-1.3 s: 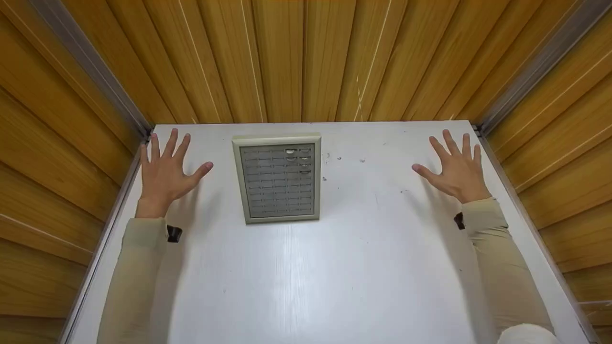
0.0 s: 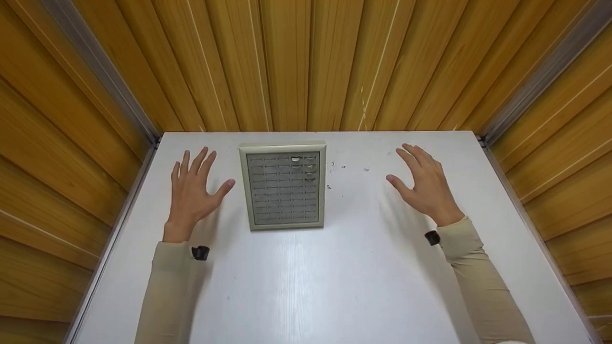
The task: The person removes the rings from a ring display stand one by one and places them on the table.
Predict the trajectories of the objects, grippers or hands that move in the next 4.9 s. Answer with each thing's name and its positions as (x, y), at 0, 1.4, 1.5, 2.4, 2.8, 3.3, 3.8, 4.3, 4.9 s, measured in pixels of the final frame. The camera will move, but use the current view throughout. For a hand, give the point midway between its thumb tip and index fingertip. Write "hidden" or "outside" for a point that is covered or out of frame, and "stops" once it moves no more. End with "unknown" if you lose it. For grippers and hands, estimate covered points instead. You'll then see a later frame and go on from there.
left hand: (229, 170) (252, 184) stops
right hand: (397, 167) (337, 181) (334, 181) (315, 184) (317, 182) (317, 183) (317, 184) (318, 185) (323, 186)

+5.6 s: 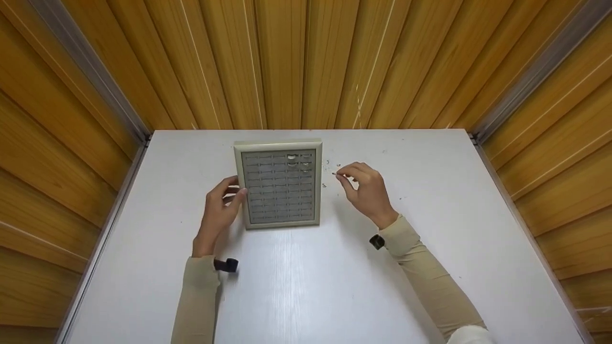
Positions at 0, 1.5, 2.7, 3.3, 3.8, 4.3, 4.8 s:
dark metal ring: (334, 174) (344, 192) (343, 194) (344, 195) (344, 195) hidden hidden
right hand: (342, 178) (350, 193) (351, 195) (352, 186) (342, 177) (331, 174) (322, 177)

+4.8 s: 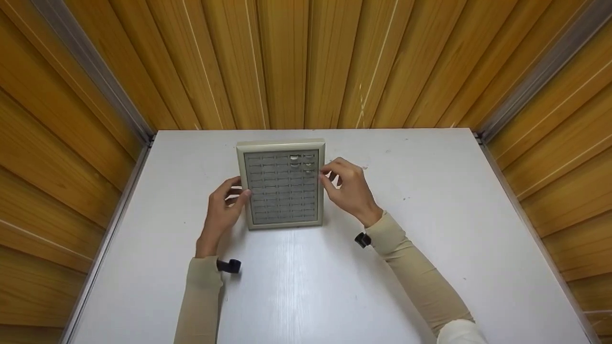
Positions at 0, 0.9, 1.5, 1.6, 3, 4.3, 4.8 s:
thin silver ring: (309, 171) (308, 171) (308, 170) (308, 170) (310, 172) (350, 175) (357, 185)
right hand: (325, 177) (313, 174) (315, 172) (315, 172) (316, 176) (355, 177) (363, 186)

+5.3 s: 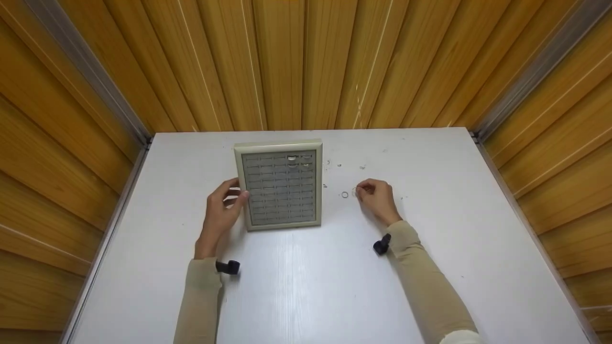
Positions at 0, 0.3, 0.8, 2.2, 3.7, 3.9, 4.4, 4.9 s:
right hand: (363, 192) (362, 194) (362, 196) (356, 180) (317, 169) stops

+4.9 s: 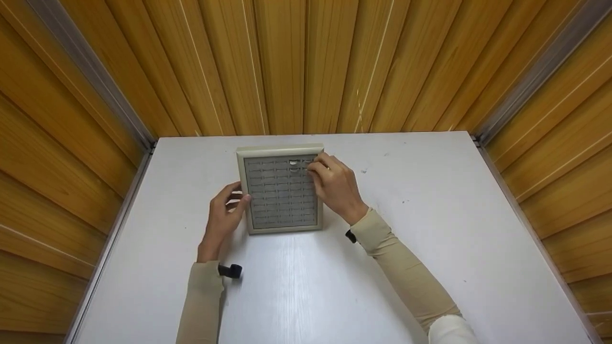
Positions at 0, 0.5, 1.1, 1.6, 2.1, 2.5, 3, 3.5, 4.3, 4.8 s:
shiny metal ring: (307, 169) (307, 170) (309, 170) (319, 170) (333, 171) (340, 177) (343, 185) (346, 195) (347, 208) (348, 208)
right hand: (313, 172) (315, 173) (317, 173) (326, 172) (340, 173) (346, 178) (352, 187) (352, 197) (354, 210) (354, 210)

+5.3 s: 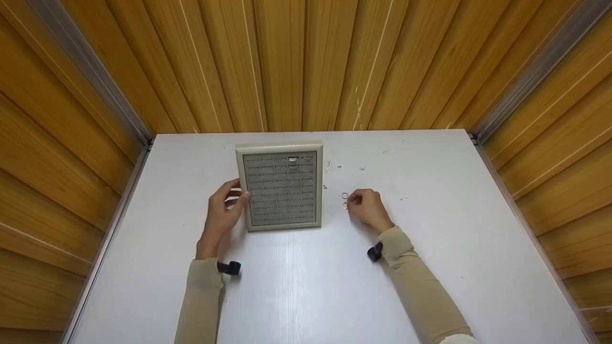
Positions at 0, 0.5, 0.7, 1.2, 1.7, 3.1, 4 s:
right hand: (354, 206) (355, 199) (352, 194) (343, 178) (333, 164) (312, 160) (312, 161)

